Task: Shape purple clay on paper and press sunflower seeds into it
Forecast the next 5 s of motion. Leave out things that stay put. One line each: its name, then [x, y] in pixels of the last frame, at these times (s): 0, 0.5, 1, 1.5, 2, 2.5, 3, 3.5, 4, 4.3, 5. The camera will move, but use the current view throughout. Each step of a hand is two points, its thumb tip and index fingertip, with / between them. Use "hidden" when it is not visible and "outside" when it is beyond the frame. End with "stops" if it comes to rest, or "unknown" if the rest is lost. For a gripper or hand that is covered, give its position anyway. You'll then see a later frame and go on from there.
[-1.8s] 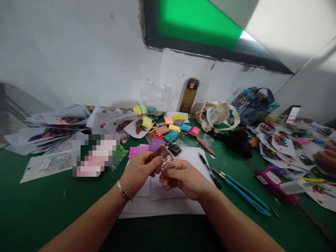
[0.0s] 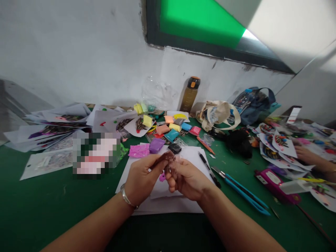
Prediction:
brown clay packet in clear wrapper: [166, 161] [166, 165] [146, 141] [148, 150] stops
left hand: [166, 160]/[168, 164] [166, 161]/[168, 165] [148, 141]/[146, 147] [145, 143]/[140, 137] [175, 164]/[177, 160] [175, 165]/[175, 163] [175, 165]/[174, 163] [169, 159]/[169, 158] [172, 159]/[172, 163] [170, 161]/[172, 164] [169, 158]/[169, 165]
right hand: [169, 162]/[166, 169] [168, 175]/[166, 166] [172, 165]/[169, 161] [177, 152]/[178, 159] [171, 159]/[172, 151] [170, 157]/[164, 159] [171, 156]/[165, 156] [166, 165]/[161, 156] [169, 160]/[166, 161] [170, 159]/[166, 164] [169, 163]/[164, 165]

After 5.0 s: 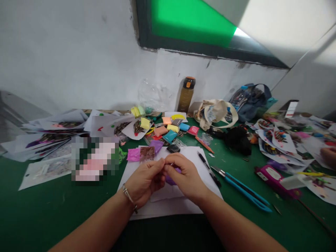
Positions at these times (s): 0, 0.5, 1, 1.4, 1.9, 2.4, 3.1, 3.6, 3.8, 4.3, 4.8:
left hand: [167, 160]/[167, 168] [167, 161]/[163, 169] [167, 159]/[167, 174] [168, 161]/[167, 176] [167, 162]/[167, 166] [142, 155]/[143, 160] [147, 148]/[148, 156] [153, 154]/[151, 165] [152, 153]/[150, 164] [168, 161]/[167, 172] [170, 165]/[167, 173]
right hand: [167, 166]/[162, 167] [169, 165]/[164, 157] [167, 166]/[161, 171] [166, 168]/[161, 166] [169, 165]/[164, 160] [170, 164]/[163, 163] [175, 158]/[165, 151] [196, 195]/[192, 171] [190, 198]/[186, 173] [183, 185]/[180, 171] [202, 173]/[190, 167]

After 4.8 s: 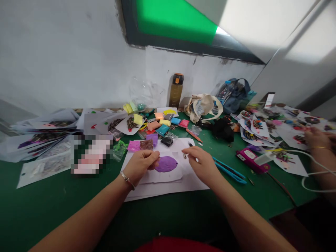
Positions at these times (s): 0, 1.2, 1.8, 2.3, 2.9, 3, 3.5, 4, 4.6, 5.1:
left hand: [162, 152]/[160, 160] [152, 149]/[154, 157] [153, 149]/[154, 158] [153, 149]/[154, 157] [153, 149]/[154, 157] [153, 149]/[154, 157] [155, 153]/[159, 164] [158, 156]/[160, 164] [161, 160]/[163, 163] [161, 160]/[161, 165]
right hand: [190, 157]/[180, 153] [163, 173]/[162, 162] [163, 175]/[163, 162] [168, 169]/[167, 160] [169, 165]/[168, 158] [170, 163]/[169, 156] [154, 160]/[151, 164] [158, 162]/[154, 162] [162, 163]/[157, 164] [162, 164]/[157, 165]

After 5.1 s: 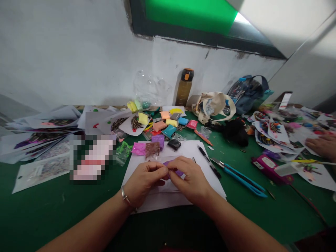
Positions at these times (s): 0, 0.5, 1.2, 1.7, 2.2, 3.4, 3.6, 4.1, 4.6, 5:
small piece of brown clay: hidden hidden [173, 162] [180, 164] [183, 174] [182, 169] [180, 175] [180, 173] [180, 162] [180, 173]
left hand: [172, 169]/[171, 174] [170, 167]/[170, 173] [169, 164]/[166, 170] [169, 168]/[167, 166] [171, 167]/[167, 171] [171, 169]/[170, 168] [170, 165]/[168, 175] [170, 166]/[167, 173] [167, 160]/[164, 164] [168, 161]/[165, 166]
right hand: [171, 171]/[165, 173] [169, 170]/[165, 173] [174, 163]/[173, 166] [181, 164]/[179, 162] [184, 174]/[184, 175] [186, 173]/[179, 169] [181, 175]/[182, 180] [180, 172]/[180, 177] [182, 165]/[177, 163] [181, 176]/[177, 176]

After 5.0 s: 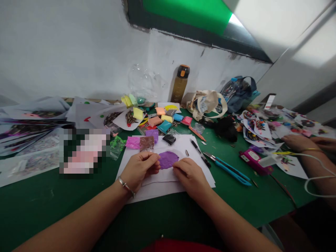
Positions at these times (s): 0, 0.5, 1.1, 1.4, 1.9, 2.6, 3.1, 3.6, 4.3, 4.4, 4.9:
right hand: [175, 168]/[171, 169] [173, 166]/[170, 168] [178, 170]/[170, 166] [179, 174]/[170, 171] [180, 175]/[170, 170] [181, 175]/[170, 170] [183, 179]/[170, 168] [182, 178]/[171, 169] [182, 175]/[170, 167] [182, 175]/[170, 169] [182, 178]/[169, 171]

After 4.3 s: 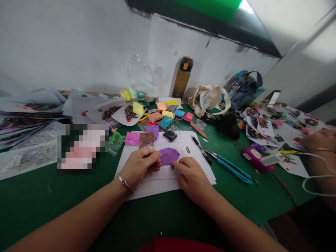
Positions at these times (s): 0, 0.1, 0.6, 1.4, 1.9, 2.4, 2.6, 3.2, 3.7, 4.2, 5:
left hand: [164, 153]/[161, 157] [164, 152]/[161, 157] [164, 152]/[161, 157] [164, 153]/[161, 157] [164, 152]/[161, 158] [164, 153]/[160, 158] [164, 153]/[161, 158] [164, 152]/[161, 156] [163, 150]/[160, 157] [160, 150]/[160, 146] [154, 145]/[156, 151]
right hand: [183, 172]/[171, 164] [183, 172]/[171, 166] [183, 175]/[169, 167] [181, 174]/[172, 168] [183, 176]/[171, 167] [180, 177]/[170, 170] [183, 176]/[172, 167] [183, 176]/[171, 167] [184, 175]/[172, 168] [158, 161]/[152, 156] [171, 149]/[171, 147]

